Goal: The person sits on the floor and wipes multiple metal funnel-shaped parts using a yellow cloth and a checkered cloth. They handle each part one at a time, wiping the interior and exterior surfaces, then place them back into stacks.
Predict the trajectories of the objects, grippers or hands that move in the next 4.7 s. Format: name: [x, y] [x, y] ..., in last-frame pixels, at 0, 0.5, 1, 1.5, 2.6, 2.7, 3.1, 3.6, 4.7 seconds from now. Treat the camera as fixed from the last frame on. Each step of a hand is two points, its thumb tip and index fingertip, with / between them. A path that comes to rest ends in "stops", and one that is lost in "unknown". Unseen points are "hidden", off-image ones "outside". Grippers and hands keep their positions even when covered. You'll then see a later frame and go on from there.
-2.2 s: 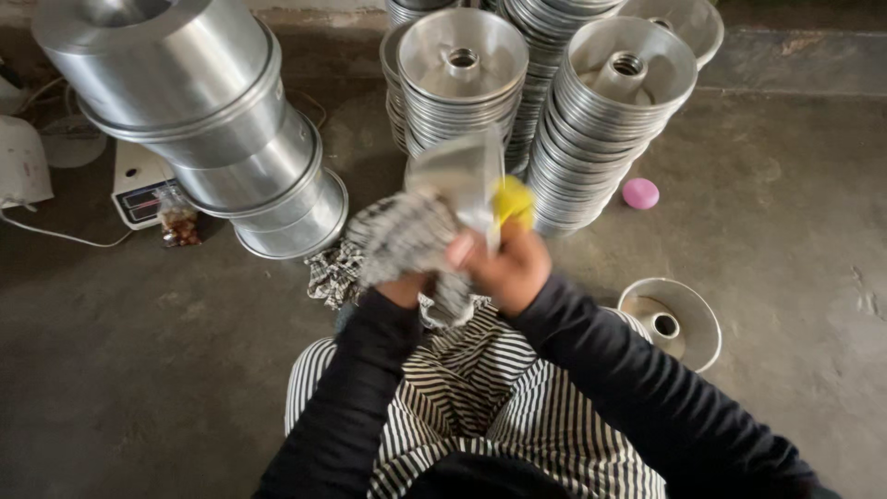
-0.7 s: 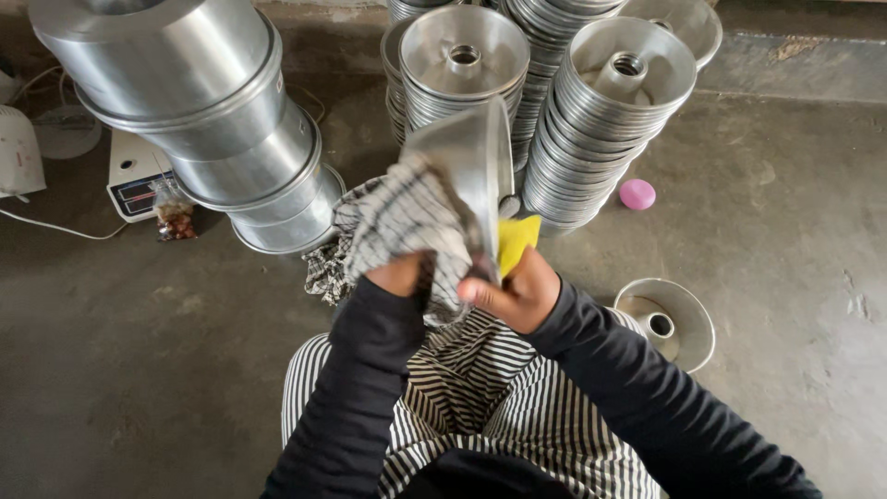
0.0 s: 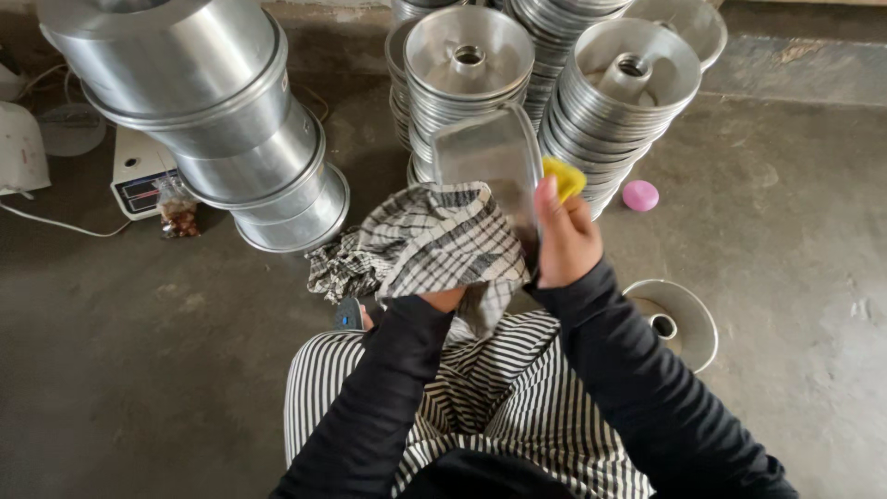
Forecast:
checkered cloth: [443, 243] [477, 256] [565, 240] [566, 265] [376, 78] [378, 90] [375, 89] [382, 111] [347, 88]
yellow cloth: [563, 177] [577, 240] [672, 305] [639, 323] [506, 47] [507, 46] [497, 60] hidden [506, 55]
aluminium tube cake pan: [488, 173] [567, 192] [688, 258] [655, 292] hidden hidden [620, 300] stops
aluminium tube cake pan: [468, 55] [468, 55] [468, 55] [468, 55] [430, 45] [422, 53] [416, 49] [425, 24] [388, 26]
left hand: [459, 231]/[472, 210] [476, 204]/[487, 190] [595, 239]/[586, 269] [605, 273]/[586, 290] [385, 72]/[365, 77] [389, 87]/[364, 91] [373, 80]/[355, 81] [351, 42]/[344, 34] [349, 98]/[338, 73]
right hand: [537, 198]/[529, 204] [524, 285]/[539, 261] [607, 315]/[626, 313] [585, 339]/[605, 338] [487, 81]/[510, 61] [498, 79]/[509, 62] [492, 65]/[513, 48] unknown

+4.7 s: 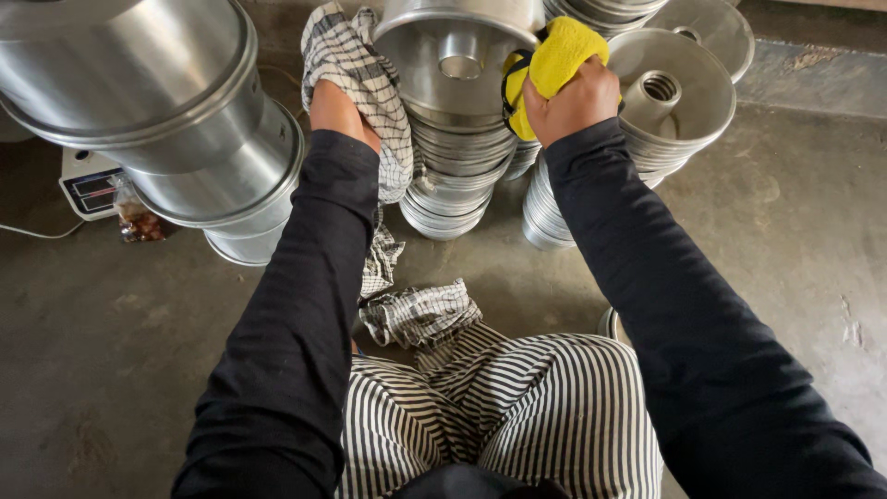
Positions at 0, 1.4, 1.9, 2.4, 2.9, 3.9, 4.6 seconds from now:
yellow cloth: [557, 62] [545, 226] [553, 205] [533, 203] [514, 201] [493, 224] [554, 214]
aluminium tube cake pan: [460, 53] [499, 280] [503, 289] [500, 287] [489, 284] [457, 298] [492, 284]
right hand: [530, 77]/[549, 58] [463, 277]/[452, 246] [461, 273]/[453, 243] [459, 273]/[451, 243] [454, 277]/[447, 247] [440, 300]/[432, 270] [450, 280]/[444, 249]

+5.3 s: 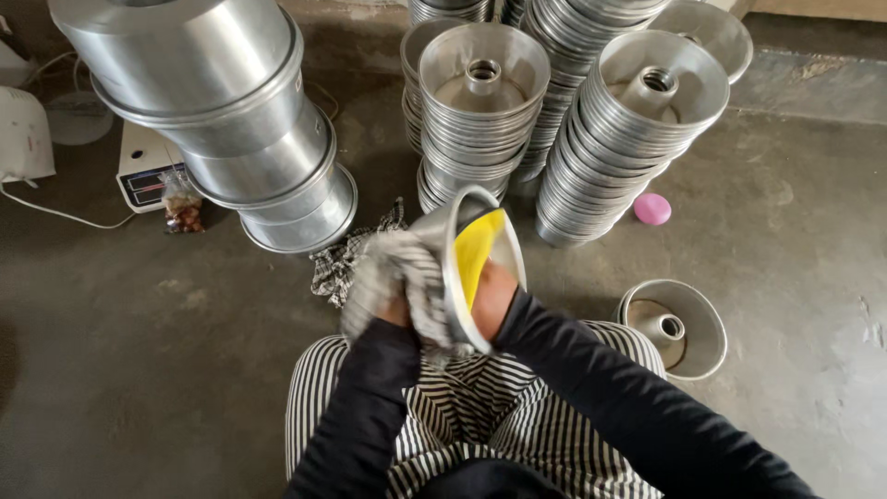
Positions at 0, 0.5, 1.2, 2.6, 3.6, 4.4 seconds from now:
checkered cloth: hidden hidden hidden hidden [545, 253] [429, 228]
yellow cloth: [475, 249] [458, 254] [489, 233] [483, 296] [697, 275] [841, 293]
aluminium tube cake pan: [468, 266] [473, 277] [460, 282] [464, 282] [624, 281] [622, 332]
right hand: [444, 285]/[438, 257] [438, 303]/[431, 276] [464, 253]/[465, 234] [464, 274]/[460, 248] [692, 280]/[714, 284] outside/[853, 281]

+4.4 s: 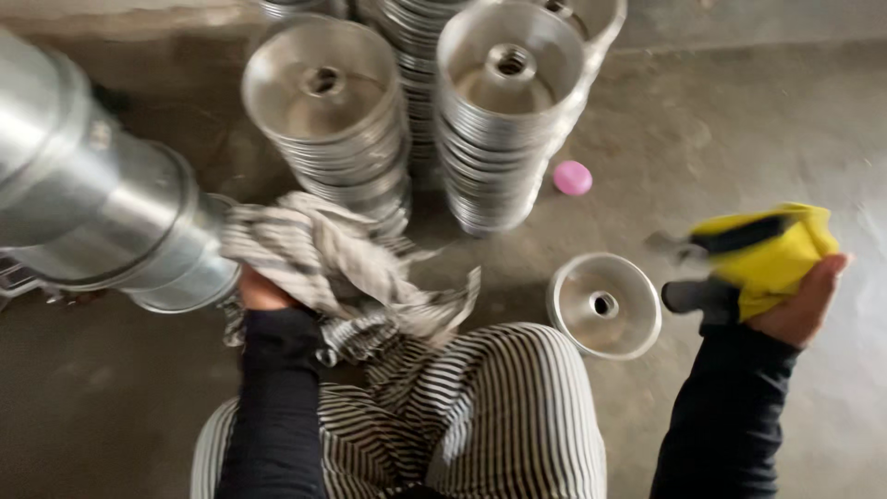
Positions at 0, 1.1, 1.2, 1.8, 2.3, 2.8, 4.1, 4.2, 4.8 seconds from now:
checkered cloth: [333, 256] [276, 120] [275, 120] [276, 86] [297, 135] [283, 110] [261, 191] [262, 227] [315, 219]
yellow cloth: [759, 252] [424, 138] [423, 137] [442, 150] [443, 146] [417, 154] [414, 155] [413, 154] [429, 159]
aluminium tube cake pan: [322, 82] [320, 94] [320, 95] [319, 112] [343, 115] [326, 118] [288, 113] [288, 112] [329, 112]
stack of aluminium tube pans: [346, 164] [341, 187] [340, 187] [340, 198] [372, 201] [351, 207] [318, 196] stops
left hand: [262, 227]/[291, 215] [264, 111]/[249, 122] [265, 111]/[249, 120] [263, 106]/[239, 108] [302, 138]/[276, 143] [271, 123]/[256, 126] [274, 196]/[243, 166] [299, 164]/[284, 151] [332, 160]/[297, 137]
right hand: [818, 263]/[770, 237] [414, 88]/[427, 80] [411, 87]/[426, 81] [405, 102]/[421, 86] [430, 93]/[443, 84] [417, 96]/[436, 84] [322, 172]/[346, 165] [317, 168]/[339, 163] [338, 169]/[357, 166]

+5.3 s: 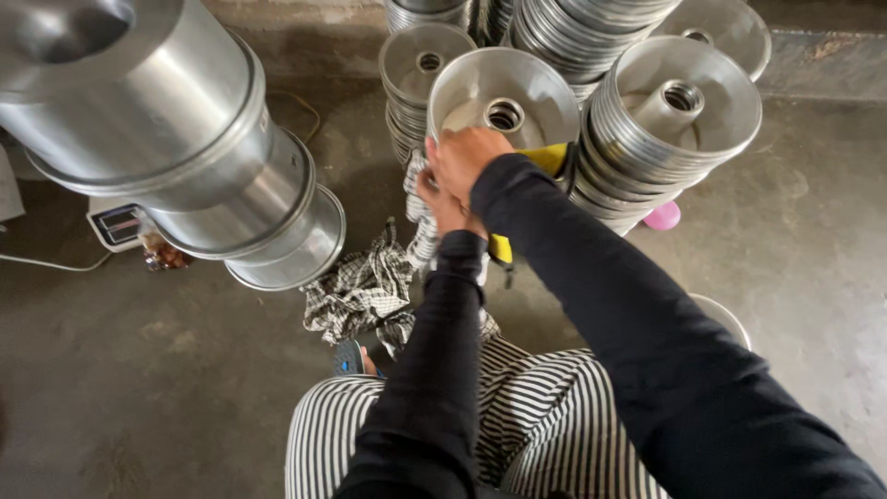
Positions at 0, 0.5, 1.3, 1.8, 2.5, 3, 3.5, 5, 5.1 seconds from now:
checkered cloth: [423, 208] [393, 220] [388, 241] [394, 195] [399, 152] [403, 112] [469, 111] [477, 175] [481, 203]
yellow cloth: [541, 164] [564, 147] [559, 103] [592, 119] [568, 143] [506, 191] [532, 224] [544, 56] [541, 137]
aluminium tube cake pan: [503, 115] [483, 107] [465, 87] [479, 66] [461, 71] [454, 44] [522, 54] [543, 56] [506, 106]
left hand: [479, 170]/[430, 145] [412, 136]/[404, 118] [404, 153]/[369, 143] [339, 137]/[365, 130] [372, 106]/[395, 94] [399, 82]/[351, 48] [486, 142]/[453, 15] [477, 158]/[420, 81] [463, 173]/[433, 124]
right hand: [433, 148]/[453, 154] [453, 164]/[466, 160] [440, 160]/[468, 151] [456, 152]/[490, 146] [434, 165]/[461, 158] [478, 147]/[499, 113] [506, 188]/[548, 174] [529, 116]/[560, 62] [498, 149]/[512, 98]

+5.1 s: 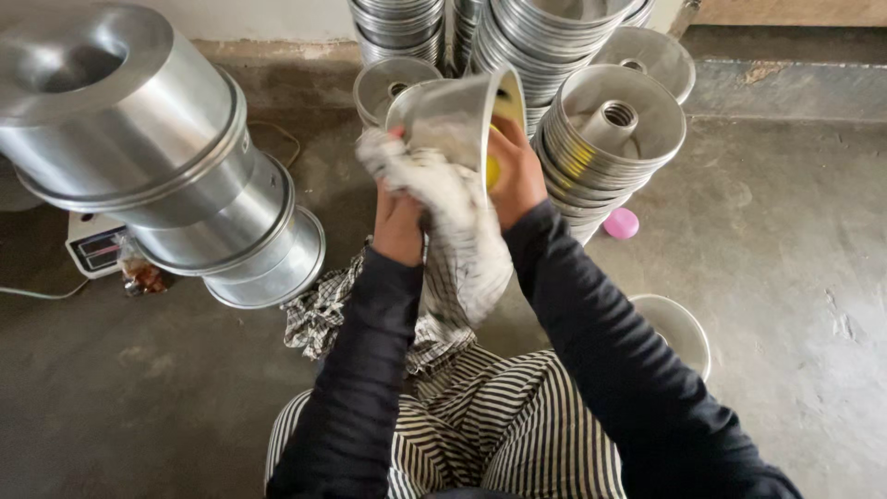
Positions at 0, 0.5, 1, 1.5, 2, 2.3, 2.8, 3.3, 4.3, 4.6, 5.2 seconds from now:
checkered cloth: [450, 215] [376, 249] [390, 301] [404, 280] [408, 295] [395, 299] [400, 289] [434, 335] [390, 315] [393, 329] [374, 314]
yellow cloth: [495, 152] [485, 160] [486, 173] [475, 183] [455, 229] [498, 206] [479, 227] [468, 252] [465, 267] [476, 244] [450, 280]
aluminium tube cake pan: [464, 128] [488, 180] [492, 192] [480, 203] [467, 234] [446, 227] [445, 235] [440, 281] [439, 311] [451, 305] [440, 296]
left hand: [432, 188]/[403, 146] [344, 246]/[364, 236] [380, 267]/[385, 275] [403, 259]/[391, 214] [399, 245]/[408, 234] [389, 252]/[399, 241] [385, 249]/[399, 242] [414, 301]/[410, 278] [419, 301]/[410, 285] [427, 313]/[420, 296] [407, 297]/[405, 280]
right hand: [459, 165]/[467, 120] [464, 208]/[467, 161] [463, 228]/[468, 177] [451, 239]/[463, 184] [440, 268]/[443, 217] [523, 179]/[508, 119] [442, 288]/[425, 263] [421, 300]/[413, 269] [412, 327]/[402, 295] [427, 330]/[417, 298] [416, 330]/[404, 299]

